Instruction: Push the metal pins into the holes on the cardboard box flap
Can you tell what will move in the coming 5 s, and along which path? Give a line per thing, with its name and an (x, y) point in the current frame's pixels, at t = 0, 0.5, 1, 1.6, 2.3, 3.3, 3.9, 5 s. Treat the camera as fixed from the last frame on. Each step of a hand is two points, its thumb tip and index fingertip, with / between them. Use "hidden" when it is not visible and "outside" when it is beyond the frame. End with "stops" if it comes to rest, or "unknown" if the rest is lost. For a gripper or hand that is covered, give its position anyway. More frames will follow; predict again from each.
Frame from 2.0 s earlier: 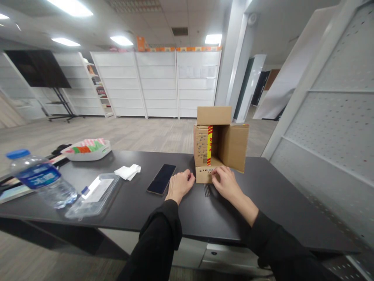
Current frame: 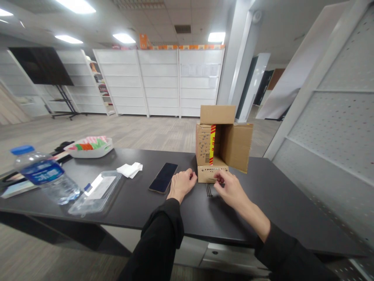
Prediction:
thin metal pin: (212, 179) (218, 187) (214, 189) stops
right hand: (218, 182)/(215, 181) (220, 194)/(218, 196) (218, 196)/(216, 198) (216, 196)/(214, 199) (216, 196)/(213, 197) (218, 183)/(216, 183) (215, 171)/(212, 170) (214, 169)/(213, 170)

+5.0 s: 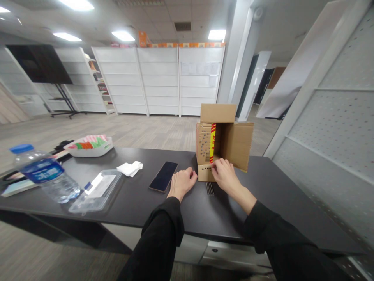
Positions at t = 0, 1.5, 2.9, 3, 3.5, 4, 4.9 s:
thin metal pin: (212, 166) (214, 188) stops
right hand: (215, 168)/(213, 169) (219, 195)/(216, 197) (218, 194)/(212, 194) (219, 192)/(214, 192) (219, 173)/(215, 171) (216, 170)/(214, 168) (215, 168)/(214, 169)

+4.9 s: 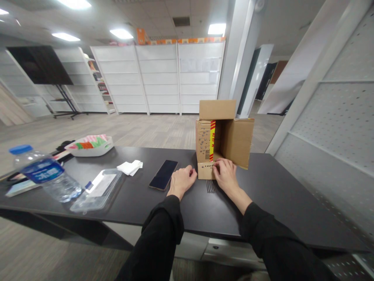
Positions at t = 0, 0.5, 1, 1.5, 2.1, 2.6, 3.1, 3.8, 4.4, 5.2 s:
thin metal pin: hidden hidden hidden (214, 166) (221, 171) (215, 186) stops
right hand: (215, 166)/(214, 166) (216, 165)/(214, 166) (216, 166)/(215, 166) (217, 166)/(214, 166) (223, 179)/(218, 179) (221, 192)/(216, 193) (221, 192)/(216, 194) (220, 192)/(215, 193) (221, 192)/(216, 194) (222, 189)/(221, 190)

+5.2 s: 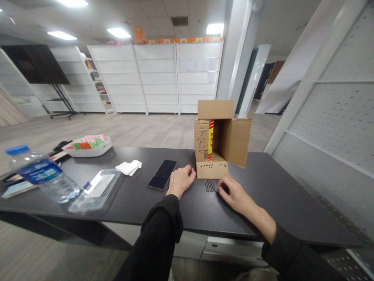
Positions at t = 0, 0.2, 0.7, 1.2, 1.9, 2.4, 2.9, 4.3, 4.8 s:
thin metal pin: hidden hidden hidden hidden hidden hidden hidden (213, 163) (221, 164)
right hand: (220, 188)/(219, 189) (220, 180)/(220, 182) (216, 165)/(215, 166) (215, 166)/(214, 165) (215, 166)/(214, 166) (215, 166)/(214, 166) (215, 165)/(214, 166) (215, 165)/(214, 165) (222, 169)/(221, 168)

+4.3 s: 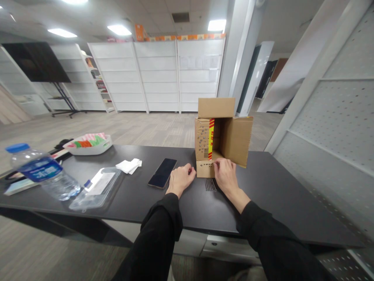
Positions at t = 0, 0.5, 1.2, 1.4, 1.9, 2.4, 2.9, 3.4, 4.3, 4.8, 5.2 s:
thin metal pin: (213, 162) (221, 163) (215, 185) stops
left hand: (192, 169)/(190, 173) (192, 169)/(190, 173) (192, 169)/(190, 173) (192, 169)/(190, 173) (192, 169)/(190, 173) (192, 169)/(190, 173) (192, 168)/(189, 172) (190, 166)/(186, 174) (189, 168)/(187, 174) (183, 166)/(183, 176) (180, 166)/(179, 177)
right hand: (215, 164)/(214, 164) (222, 168)/(222, 167) (221, 191)/(217, 191) (221, 191)/(217, 192) (221, 190)/(216, 192) (220, 190)/(216, 192) (223, 184)/(221, 186) (225, 181)/(225, 183) stops

